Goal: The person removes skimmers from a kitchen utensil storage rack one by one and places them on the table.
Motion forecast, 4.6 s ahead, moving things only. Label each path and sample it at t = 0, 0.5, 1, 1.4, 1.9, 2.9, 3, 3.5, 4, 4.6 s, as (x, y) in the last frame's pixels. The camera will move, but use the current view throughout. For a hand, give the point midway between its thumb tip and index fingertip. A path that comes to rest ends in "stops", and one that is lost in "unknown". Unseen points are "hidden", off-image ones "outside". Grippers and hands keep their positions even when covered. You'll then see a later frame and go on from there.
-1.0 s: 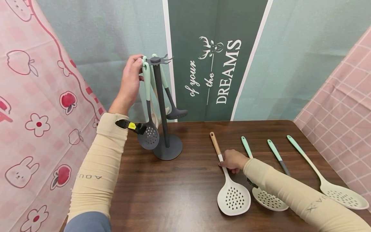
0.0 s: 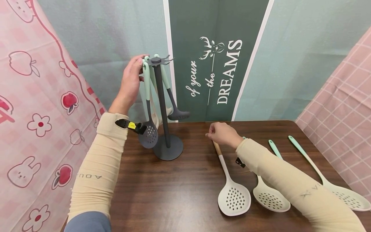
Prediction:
large dark gray skimmer with mint handle: (173, 103) (173, 103) (173, 103) (173, 103) (175, 104) (176, 105) (175, 105) (181, 103) (187, 106) (190, 110)
right hand: (213, 137) (198, 113) (183, 91) (176, 87) (173, 94) (174, 93) (174, 92) (180, 89) (186, 89) (192, 93)

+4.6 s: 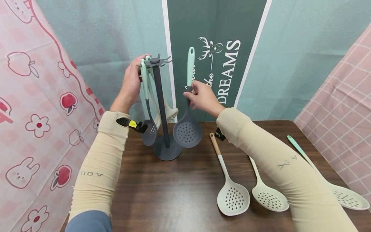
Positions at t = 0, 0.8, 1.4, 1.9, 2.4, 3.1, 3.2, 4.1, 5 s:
large dark gray skimmer with mint handle: (188, 110) (192, 131) (194, 154) (194, 169) (194, 174) stops
right hand: (190, 94) (193, 116) (194, 139) (194, 154) (194, 160) (194, 164) (194, 165) (196, 167) (197, 162)

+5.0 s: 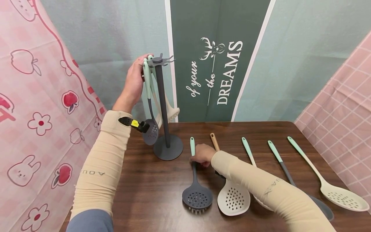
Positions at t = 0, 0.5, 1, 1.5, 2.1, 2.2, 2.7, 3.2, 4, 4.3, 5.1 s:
left hand: (150, 55) (150, 55) (151, 55) (150, 54) (150, 54) (150, 54) (150, 59) (139, 60) (150, 95) (154, 99) (155, 101)
right hand: (198, 162) (190, 135) (185, 106) (179, 81) (168, 63) stops

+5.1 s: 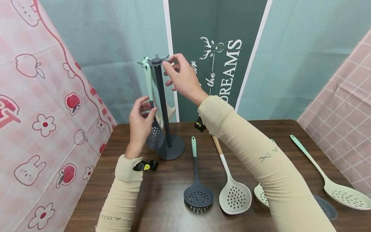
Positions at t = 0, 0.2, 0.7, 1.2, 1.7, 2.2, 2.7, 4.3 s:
smaller gray skimmer with mint handle: (153, 109) (153, 109) (151, 109) (151, 108) (150, 108) (146, 111) (135, 114) (118, 157)
left hand: (155, 101) (155, 101) (154, 101) (153, 100) (151, 99) (146, 100) (136, 104) (125, 141)

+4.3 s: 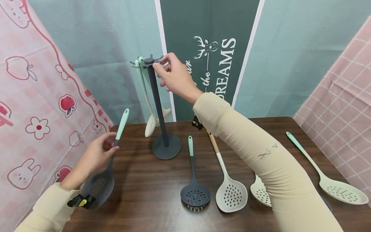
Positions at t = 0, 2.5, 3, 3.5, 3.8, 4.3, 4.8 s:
smaller gray skimmer with mint handle: (112, 159) hidden hidden (97, 182) stops

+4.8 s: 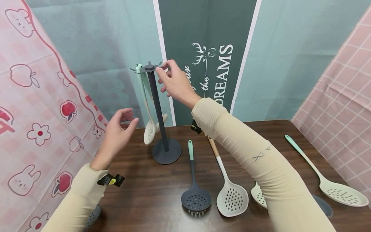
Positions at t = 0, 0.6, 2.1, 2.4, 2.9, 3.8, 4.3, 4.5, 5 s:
small cream skimmer with mint handle: (148, 110) (148, 110) (148, 110) (147, 110) (146, 110) (142, 111) (140, 111) (138, 111) (133, 113)
left hand: (137, 114) (143, 99) (148, 94) (147, 93) (146, 93) (143, 93) (140, 94) (137, 94) (132, 95)

